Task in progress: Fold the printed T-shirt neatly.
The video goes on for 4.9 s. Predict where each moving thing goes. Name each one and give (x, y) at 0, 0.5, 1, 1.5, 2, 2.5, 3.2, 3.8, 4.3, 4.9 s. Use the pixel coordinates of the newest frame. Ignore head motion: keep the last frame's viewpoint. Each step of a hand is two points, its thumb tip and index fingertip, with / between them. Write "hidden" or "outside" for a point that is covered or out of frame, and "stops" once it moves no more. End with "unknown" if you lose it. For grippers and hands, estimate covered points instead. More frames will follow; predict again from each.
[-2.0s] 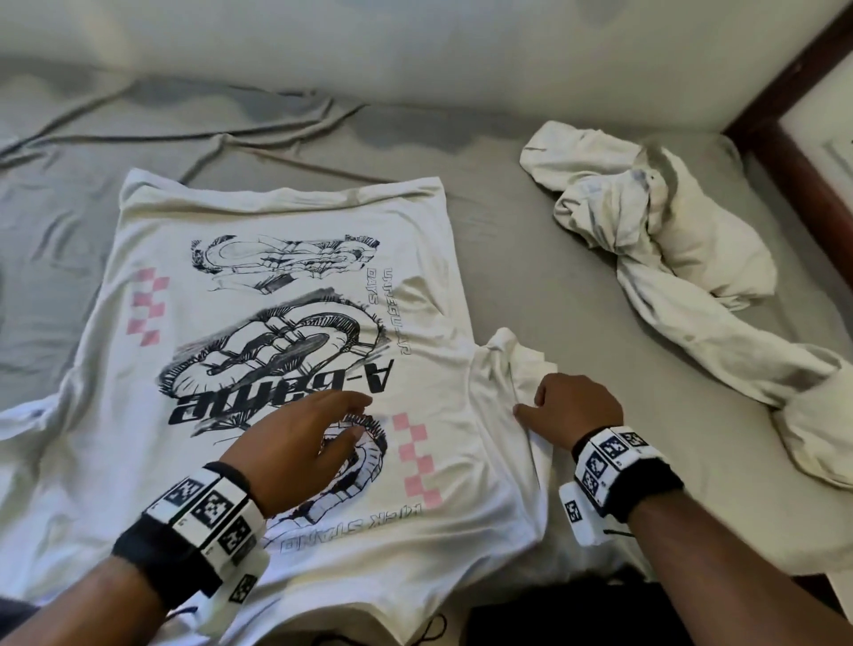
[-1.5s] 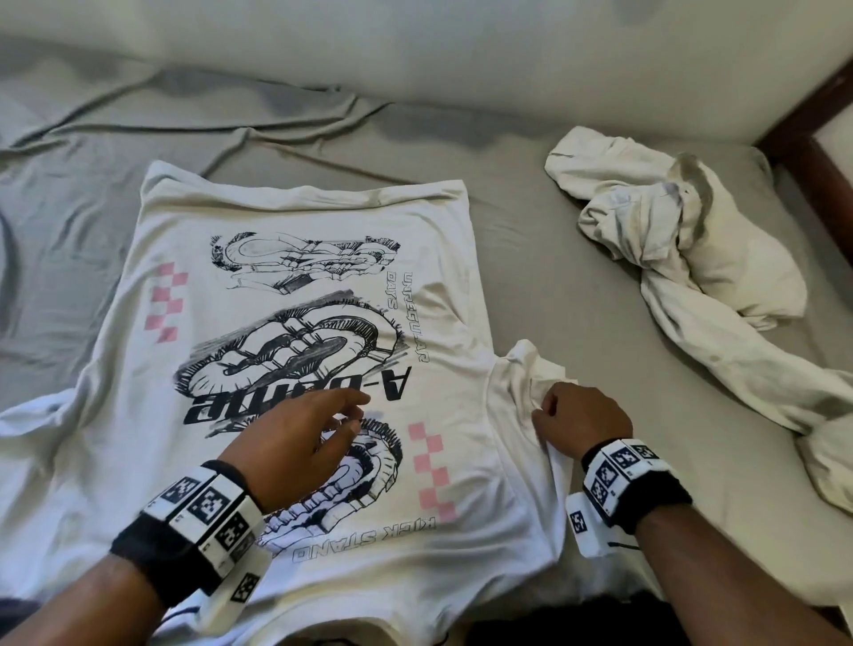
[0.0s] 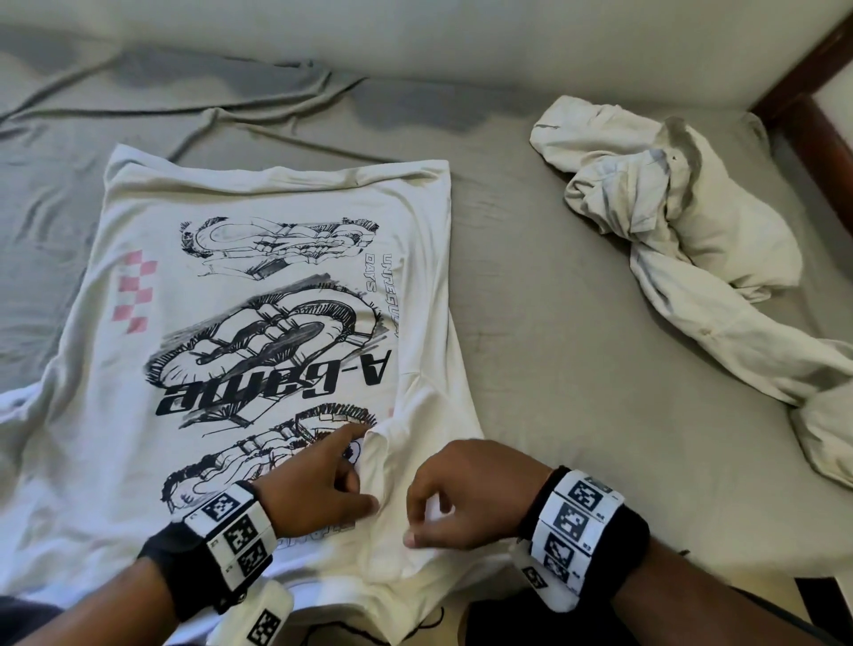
white printed T-shirt: (273, 376) (273, 372) (274, 368) (276, 363) (298, 343) (321, 355) (333, 352) (386, 313) (308, 362) (266, 373)
left hand: (375, 505)/(379, 435) (424, 500)/(440, 443) (371, 539)/(400, 440) (364, 470)/(381, 440) (434, 208)/(449, 209) (452, 226)/(453, 226) (448, 198)/(450, 197) (460, 334)/(459, 316) unknown
right hand: (406, 535)/(418, 521) (440, 417)/(454, 420) (566, 378)/(565, 374) (537, 346)/(524, 336) (479, 416)/(489, 407) (533, 395)/(539, 384) (641, 426)/(649, 424) (620, 403)/(622, 404) (274, 525)/(262, 519) (397, 376)/(390, 372)

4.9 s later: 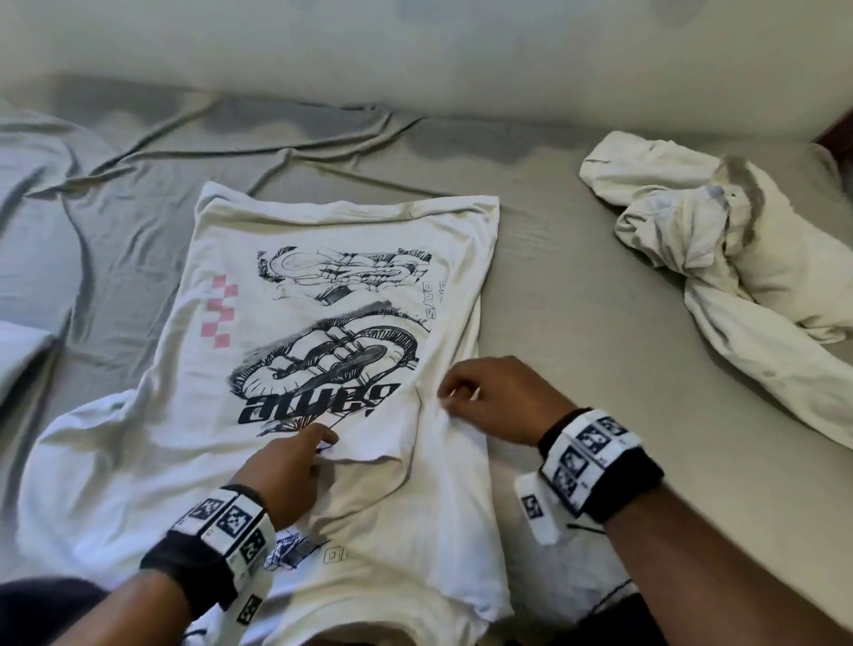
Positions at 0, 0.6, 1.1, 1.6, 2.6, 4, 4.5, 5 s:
white printed T-shirt: (327, 393) (324, 386) (324, 380) (316, 375) (305, 405) hidden hidden hidden
left hand: (318, 461)/(337, 439) (374, 483)/(373, 463) (315, 406)/(316, 400) (284, 412)/(276, 410) (323, 504)/(288, 514) unknown
right hand: (448, 403)/(441, 399) (506, 330)/(505, 346) (468, 241)/(493, 253) (421, 201)/(427, 210) (448, 599)/(462, 572) unknown

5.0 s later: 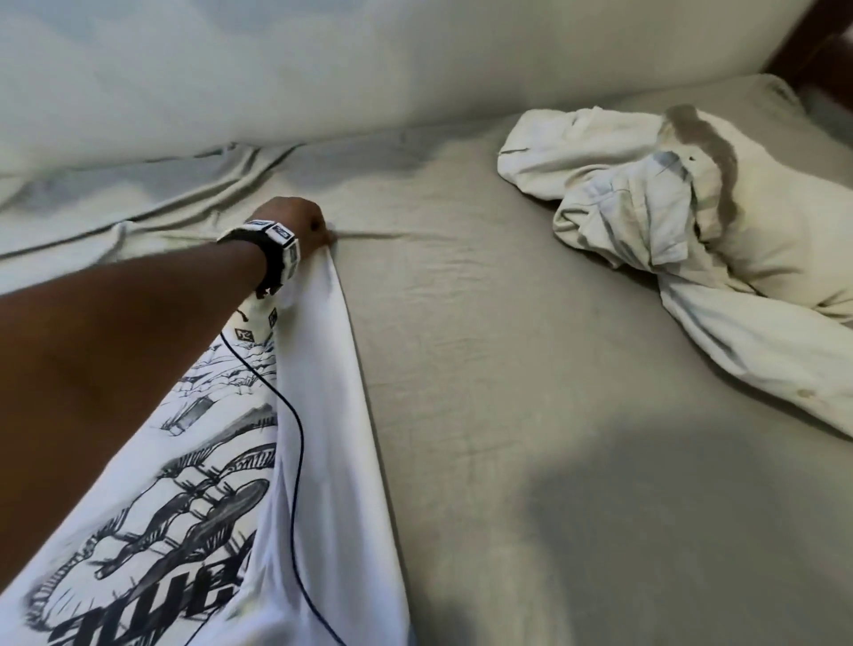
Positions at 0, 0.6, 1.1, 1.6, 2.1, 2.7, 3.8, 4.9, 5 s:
white printed T-shirt: hidden hidden hidden (150, 614) (123, 605) outside hidden hidden hidden

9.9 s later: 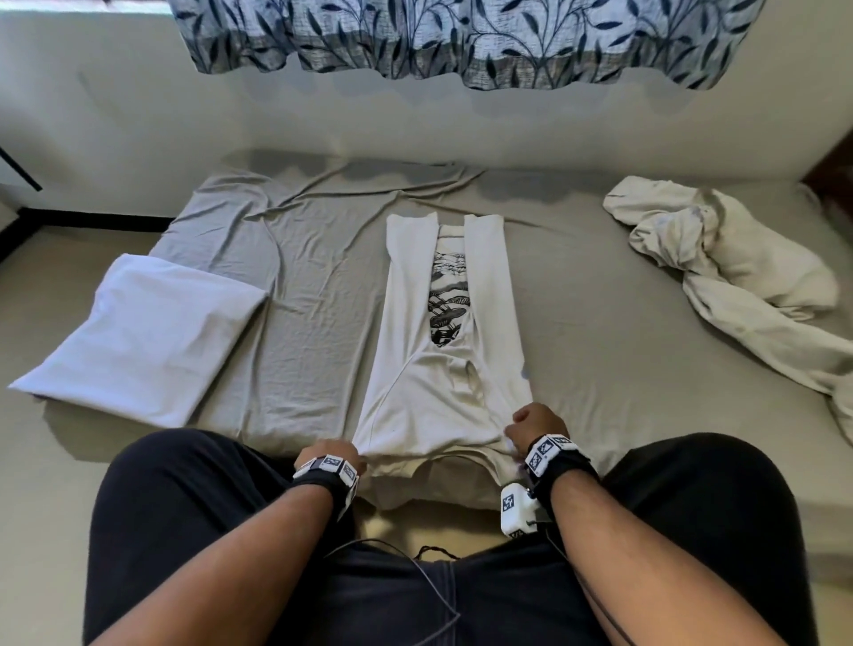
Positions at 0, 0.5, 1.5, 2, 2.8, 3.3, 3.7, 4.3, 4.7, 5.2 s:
white printed T-shirt: (446, 340) (448, 344) (449, 336) (452, 328) (466, 400) (462, 335) (453, 330) (454, 321) (455, 317) (464, 356)
left hand: (363, 462)/(344, 456) (360, 443)/(336, 455) (363, 401)/(371, 395) (392, 367)/(391, 357) (372, 454)/(381, 463) (428, 296)/(420, 303) (397, 278)/(391, 292) (409, 364)/(396, 367) (402, 361)/(383, 365) (415, 414)/(402, 422)
right hand: (508, 433)/(511, 425) (529, 450)/(541, 468) (518, 430)/(500, 399) (513, 383)/(506, 378) (571, 436)/(555, 432) (518, 303)/(512, 304) (513, 284)/(513, 288) (517, 363)/(529, 375) (513, 364)/(511, 358) (555, 417)/(551, 416)

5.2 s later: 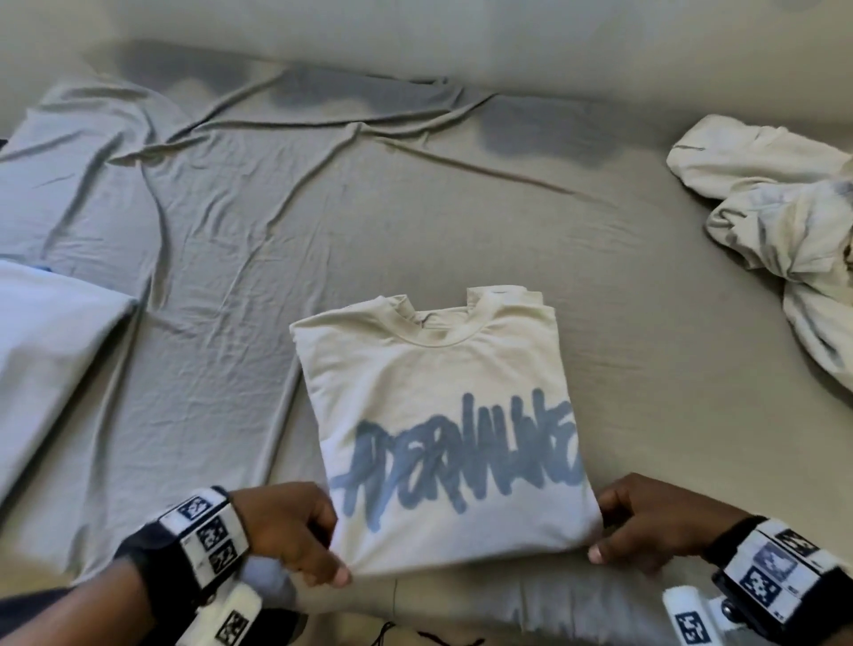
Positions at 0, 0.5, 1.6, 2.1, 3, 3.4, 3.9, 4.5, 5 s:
white printed T-shirt: (446, 437) (443, 439) (423, 431) (427, 440) (433, 428) (438, 435) (447, 461) (458, 460) (465, 462)
left hand: (353, 576)/(334, 574) (309, 355)/(306, 353) (330, 339)/(340, 328) (340, 464)/(331, 483) (344, 581)/(319, 568) (352, 585)/(325, 579) (345, 615)/(306, 609) (400, 326)/(384, 293) (425, 325)/(428, 330)
right hand: (596, 567)/(586, 552) (456, 348)/(451, 333) (348, 290)/(356, 282) (331, 314)/(344, 313) (560, 360)/(559, 355) (568, 521)/(594, 538) (591, 588)/(622, 586) (598, 451)/(600, 446) (586, 445)/(584, 433)

